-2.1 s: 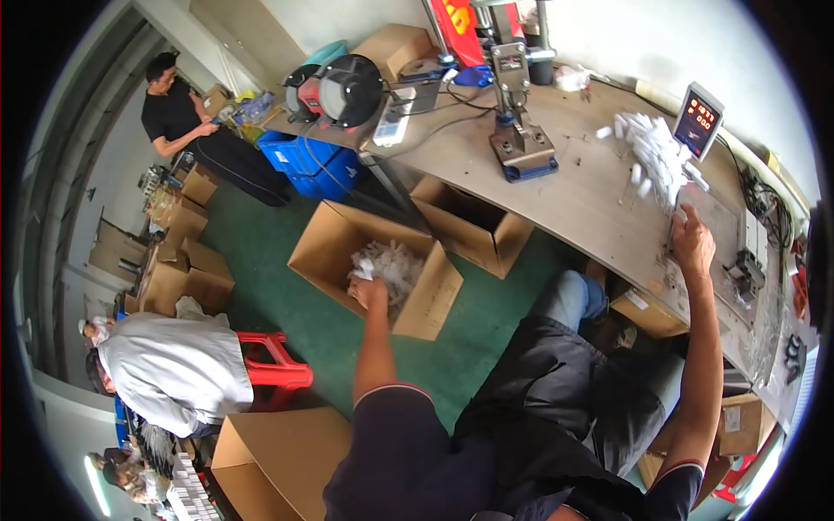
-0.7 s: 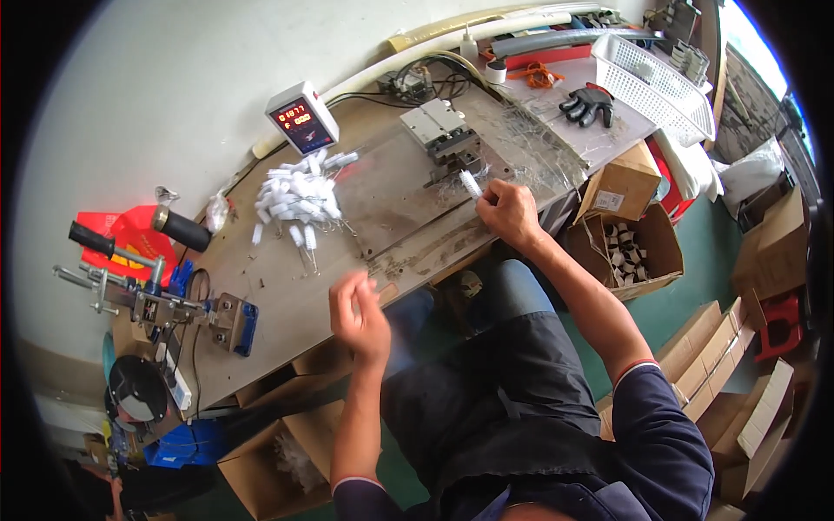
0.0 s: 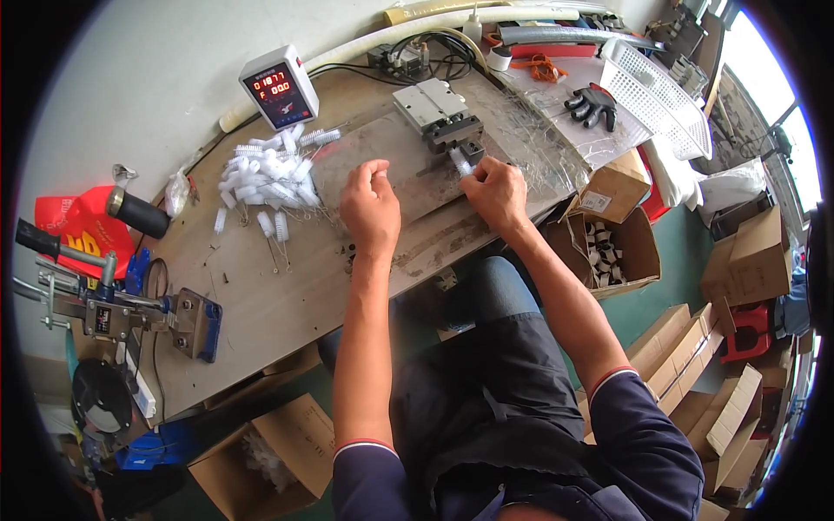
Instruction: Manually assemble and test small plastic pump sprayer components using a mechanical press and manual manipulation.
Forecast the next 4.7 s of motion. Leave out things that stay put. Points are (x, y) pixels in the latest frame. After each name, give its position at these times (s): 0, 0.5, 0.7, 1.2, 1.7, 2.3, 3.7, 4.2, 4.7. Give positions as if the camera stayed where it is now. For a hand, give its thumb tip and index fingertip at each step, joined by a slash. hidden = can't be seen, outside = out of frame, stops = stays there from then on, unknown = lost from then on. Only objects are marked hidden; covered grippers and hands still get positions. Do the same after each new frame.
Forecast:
white wire-stem brush: (460, 162) (461, 160) (459, 162) (467, 159) (457, 161) (445, 164) (243, 222) (249, 218) (250, 214)
left hand: (381, 172)/(383, 166) (382, 171)/(385, 164) (378, 173)/(380, 168) (400, 172)/(397, 163) (425, 175)/(422, 170) (412, 183)/(411, 178) (255, 230)/(248, 226) (262, 226)/(255, 221) (262, 223)/(256, 219)
right hand: (469, 180)/(476, 182) (470, 178)/(476, 179) (468, 178)/(473, 179) (466, 166)/(471, 175) (463, 165)/(468, 173) (457, 171)/(463, 154) (323, 204)/(326, 202) (341, 193)/(341, 190) (318, 201)/(317, 198)

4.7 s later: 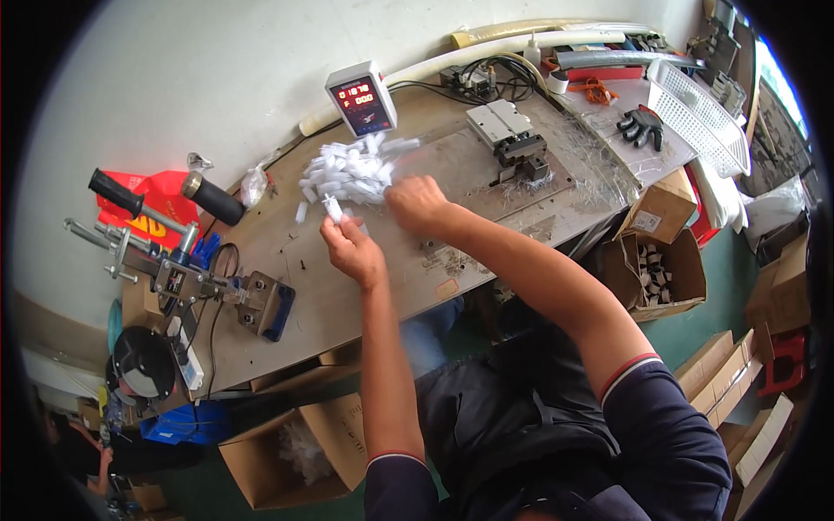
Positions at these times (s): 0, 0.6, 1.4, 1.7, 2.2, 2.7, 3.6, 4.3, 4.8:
white wire-stem brush: (332, 208) (348, 203) (398, 184) (399, 195) (377, 198) (365, 200) (361, 202) (497, 174) (488, 173)
white wire-stem brush: hidden (415, 174) (408, 197) (430, 200) (434, 193) (524, 180) (522, 179) (516, 175) (512, 172)
left hand: (343, 217)/(337, 214) (355, 210)/(350, 207) (400, 210)/(395, 202) (398, 207)/(392, 202) (380, 208)/(375, 199) (367, 212)/(361, 199) (365, 213)/(358, 201) (489, 187)/(483, 182) (480, 188)/(476, 189)
right hand: (396, 203)/(394, 201) (430, 189)/(429, 185) (428, 211)/(432, 206) (456, 207)/(461, 204) (452, 201)/(455, 199) (535, 195)/(535, 196) (527, 184)/(531, 188) (526, 180)/(530, 182) (528, 177)/(529, 180)

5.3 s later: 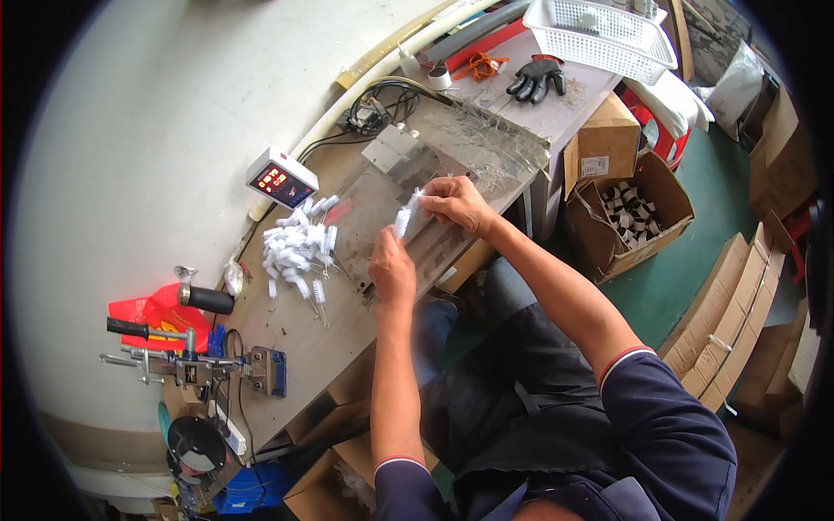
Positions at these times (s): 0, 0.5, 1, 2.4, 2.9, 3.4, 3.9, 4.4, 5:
white wire-stem brush: (401, 221) (412, 237) (296, 363) (253, 379) (250, 381) (248, 385) (246, 386) (252, 372) (266, 421)
white wire-stem brush: (414, 202) (413, 214) (302, 353) (254, 371) (253, 374) (253, 381) (247, 383) (251, 367) (264, 416)
press lever with black grip: (128, 327) (128, 327) (128, 327) hidden (236, 348) (250, 347) (242, 352) (251, 341) (198, 321)
left hand: (399, 239)/(393, 229) (397, 249)/(397, 236) (306, 364)/(318, 368) (256, 377)/(261, 381) (256, 378)/(260, 381) (254, 380)/(258, 384) (250, 387)/(253, 392) (256, 372)/(260, 378) (271, 425)/(270, 422)
right hand: (419, 202)/(418, 203) (413, 211)/(414, 213) (327, 318)/(324, 312) (113, 327)/(133, 326) (254, 358)/(245, 361) (271, 359)/(257, 363) (267, 364)/(253, 368) (277, 350)/(262, 356) (236, 326)/(199, 320)

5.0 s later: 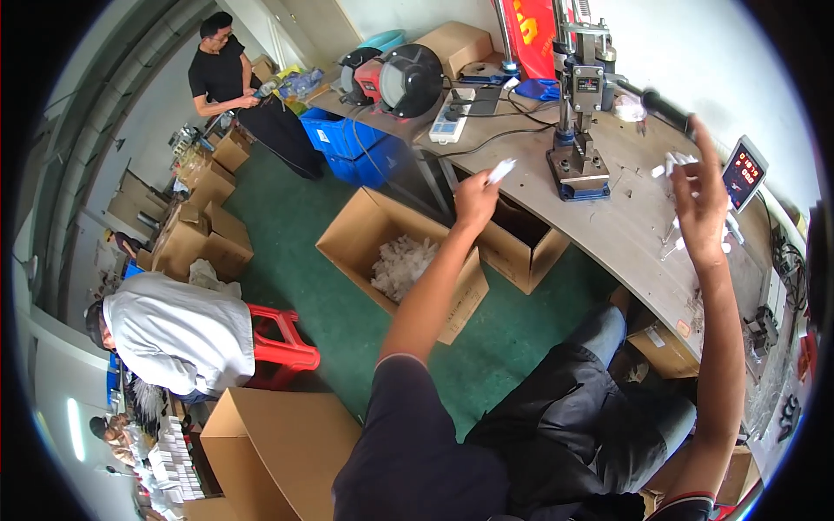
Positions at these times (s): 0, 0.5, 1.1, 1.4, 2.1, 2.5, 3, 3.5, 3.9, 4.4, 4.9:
white wire-stem brush: hidden hidden hidden hidden (709, 253) (720, 273) (721, 279) (721, 285) (722, 289) (729, 298) (721, 321)
white wire-stem brush: hidden hidden hidden hidden (724, 256) (728, 279) (730, 283) (730, 289) (731, 290) (738, 304) (734, 306)
white wire-stem brush: hidden hidden hidden hidden (718, 246) (723, 265) (725, 272) (734, 272) (735, 274) (740, 286) (737, 288)
press lever with black grip: (669, 112) (625, 3) stops
left hand: (498, 179)/(496, 175) (414, 261)/(401, 250) (468, 290)/(467, 278) (482, 293)/(481, 282) (519, 294)/(520, 282) (653, 286)/(660, 280) (723, 279)/(724, 266) (724, 271)/(723, 269) (727, 270)/(725, 272) (722, 273)/(726, 269) (720, 292)/(732, 293)
right hand: (684, 172)/(690, 127) (720, 272)/(722, 269) (695, 251)/(699, 248) (704, 249)/(707, 244) (715, 273)/(715, 267) (720, 293)/(717, 290) (720, 308)/(719, 304) (721, 304)/(719, 304) (722, 304)/(720, 304) (721, 307)/(721, 307) (719, 339)/(719, 340)

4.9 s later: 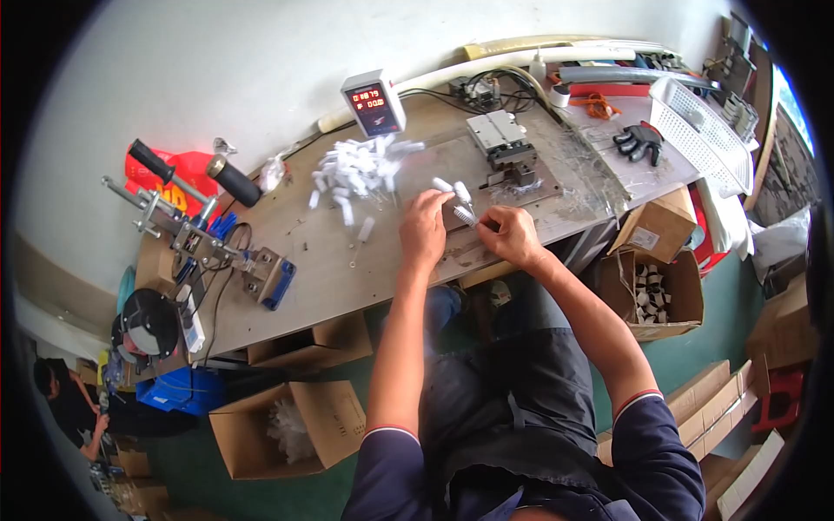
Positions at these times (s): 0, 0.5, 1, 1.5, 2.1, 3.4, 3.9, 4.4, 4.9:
white wire-stem brush: (465, 216) (471, 224) (484, 221) (517, 183) (517, 180) hidden (492, 193) (409, 242) (246, 283)
white wire-stem brush: (463, 193) (482, 194) (452, 195) (435, 184) stops
white wire-stem brush: (443, 185) (456, 195) hidden hidden hidden (415, 188) stops
left hand: (436, 205)/(448, 191) (450, 208)/(472, 195) (444, 198)/(455, 188) (426, 194)/(425, 178) (428, 193)/(426, 181) (485, 189)/(483, 183) (463, 206)/(462, 204) (400, 251)/(397, 243) (247, 292)/(247, 286)
right hand: (480, 228)/(484, 226) (490, 235)/(493, 233) (501, 232)/(504, 230) (523, 195)/(529, 200) (523, 192)/(528, 195) (519, 182)/(523, 189) (511, 193)/(507, 191) (412, 236)/(411, 237) (287, 206)/(291, 198)

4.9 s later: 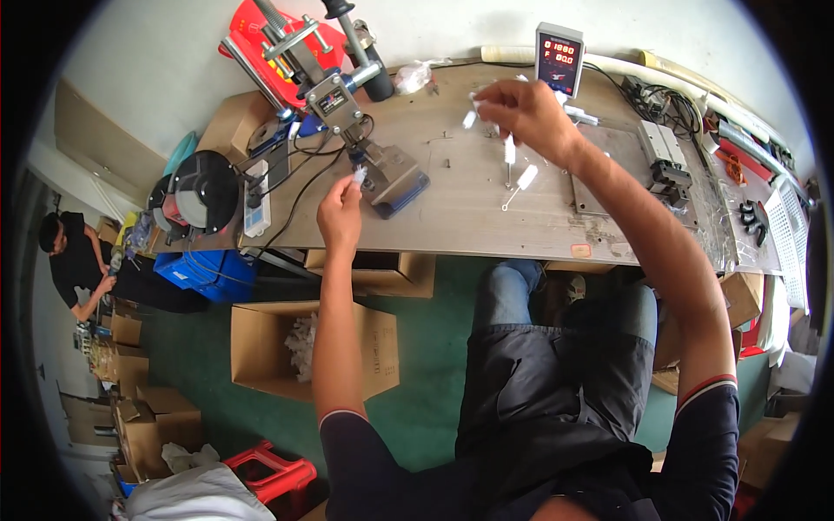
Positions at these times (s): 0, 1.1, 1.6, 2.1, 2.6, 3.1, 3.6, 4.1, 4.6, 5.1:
white wire-stem brush: (358, 176) (370, 166) (367, 167) (348, 173) (482, 191) (586, 181) (613, 150) (619, 155) (619, 154) (642, 185)
white wire-stem brush: (610, 165) (610, 165) (610, 165) (610, 165) (617, 151) (624, 139) (659, 200) (664, 200) (663, 199) hidden
press lever with black grip: (336, 5) (431, 121) (432, 139) (408, 91) outside stops
left hand: (357, 185)/(357, 179) (367, 168)/(365, 164) (363, 170)/(362, 168) (348, 180)/(346, 176) (478, 199)/(476, 189) (584, 186)/(581, 174) (614, 157)/(613, 159) (616, 161)/(615, 161) (618, 160)/(616, 161) (642, 189)/(639, 181)
right hand: (485, 111)/(482, 104) (452, 148)/(428, 141) (449, 175)/(426, 158) (479, 162)/(472, 122) (603, 174)/(605, 169) (628, 165)/(626, 168) (665, 218)/(664, 222) (666, 216)/(666, 223) (666, 214)/(666, 219) (668, 207)/(665, 214)

